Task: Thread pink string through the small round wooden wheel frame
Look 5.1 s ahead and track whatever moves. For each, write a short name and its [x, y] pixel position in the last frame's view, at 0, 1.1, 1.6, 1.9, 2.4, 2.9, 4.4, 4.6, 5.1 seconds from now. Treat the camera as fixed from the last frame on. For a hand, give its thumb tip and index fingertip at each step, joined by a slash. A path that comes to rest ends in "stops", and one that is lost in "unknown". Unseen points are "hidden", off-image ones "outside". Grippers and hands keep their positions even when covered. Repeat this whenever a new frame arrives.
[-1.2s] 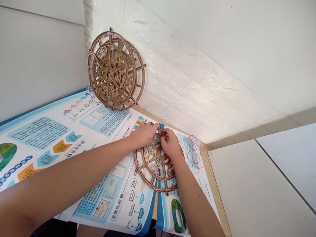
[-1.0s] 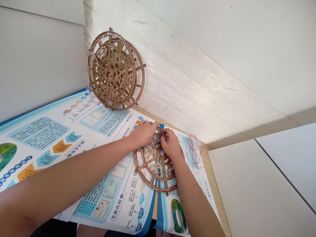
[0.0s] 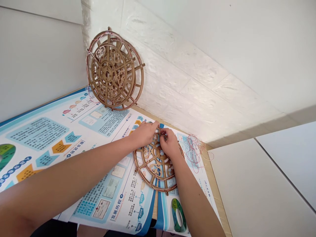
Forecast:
left hand: [152, 132]/[157, 129] [155, 132]/[160, 129] [155, 132]/[159, 129] [156, 133]/[157, 132] [156, 131]/[157, 134] [157, 130]/[156, 134] [155, 132]/[152, 136] stops

